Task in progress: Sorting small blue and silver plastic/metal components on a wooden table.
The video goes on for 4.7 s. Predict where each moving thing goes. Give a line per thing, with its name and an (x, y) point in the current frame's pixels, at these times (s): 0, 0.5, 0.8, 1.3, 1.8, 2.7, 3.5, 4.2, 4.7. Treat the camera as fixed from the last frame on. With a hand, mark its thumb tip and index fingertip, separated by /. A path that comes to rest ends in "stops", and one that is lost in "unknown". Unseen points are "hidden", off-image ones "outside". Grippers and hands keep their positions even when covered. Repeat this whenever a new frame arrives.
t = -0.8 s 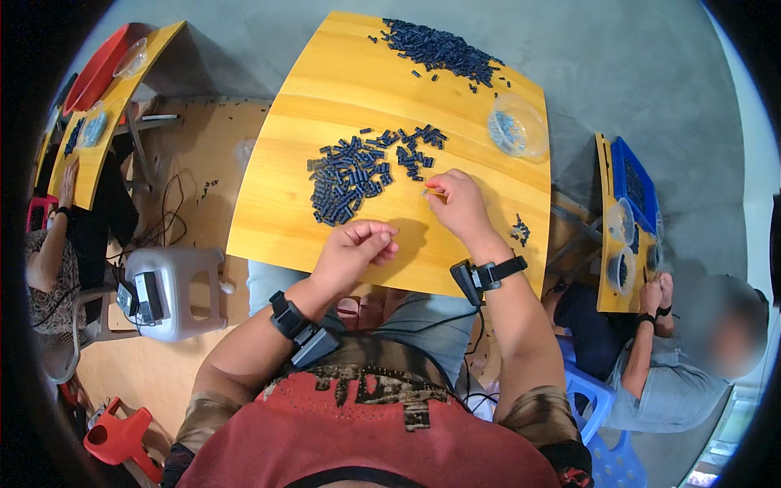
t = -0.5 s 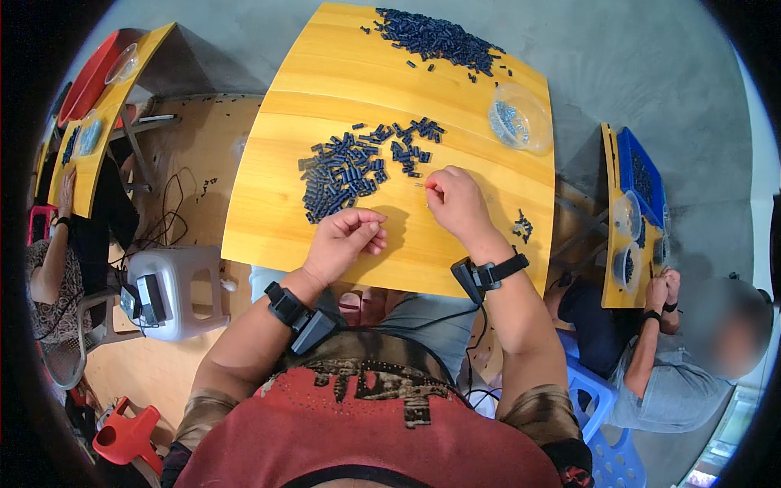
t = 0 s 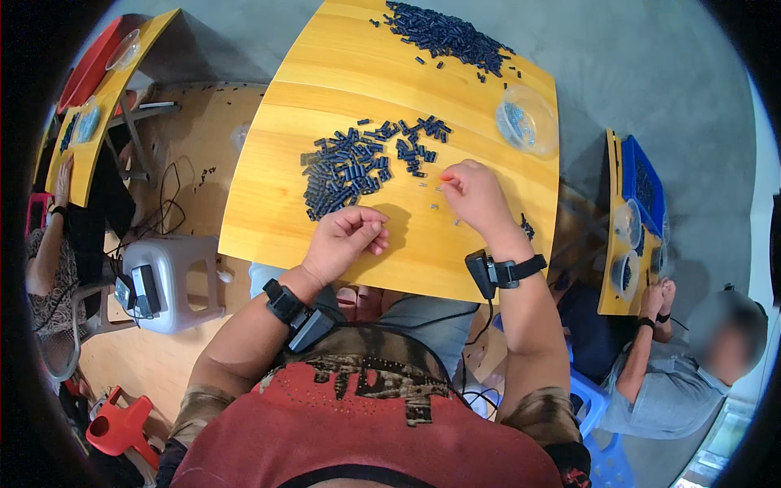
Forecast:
small dark blue plastic piece: hidden (444, 133) (445, 149) (404, 244) (394, 267) (402, 267) (399, 271) (402, 266) (396, 258)
left hand: (375, 227)/(383, 223) (377, 226)/(384, 223) (379, 224)/(386, 223) (399, 254)/(402, 247) (387, 259)/(395, 255) (392, 267)/(399, 265) (378, 251)/(396, 265) (396, 277)/(397, 266) (390, 263)/(396, 254)
right hand: (445, 189)/(446, 184) (444, 143)/(450, 144) (446, 157)/(453, 156) (403, 255)/(410, 251) (395, 276)/(401, 268) (401, 281)/(407, 268) stops

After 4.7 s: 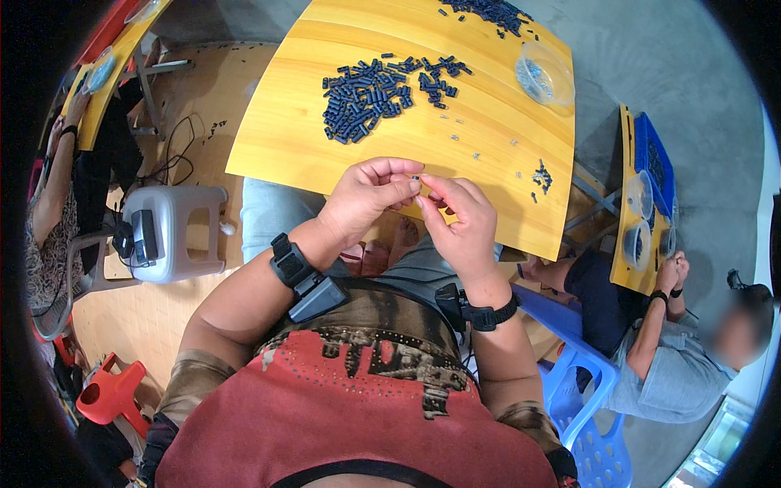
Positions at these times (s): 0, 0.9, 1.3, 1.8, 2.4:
tiny silver metal clip: (459, 121) (459, 121) (459, 121) (456, 120) (451, 164)
left hand: (410, 184)/(416, 177) (412, 190)/(415, 193) (406, 179)/(409, 184) (403, 179)/(408, 182) (409, 184)/(414, 184)
right hand: (423, 203)/(428, 185) (439, 184)/(440, 180) (469, 132)/(471, 126) (461, 125)/(461, 123) (456, 172)/(453, 165)

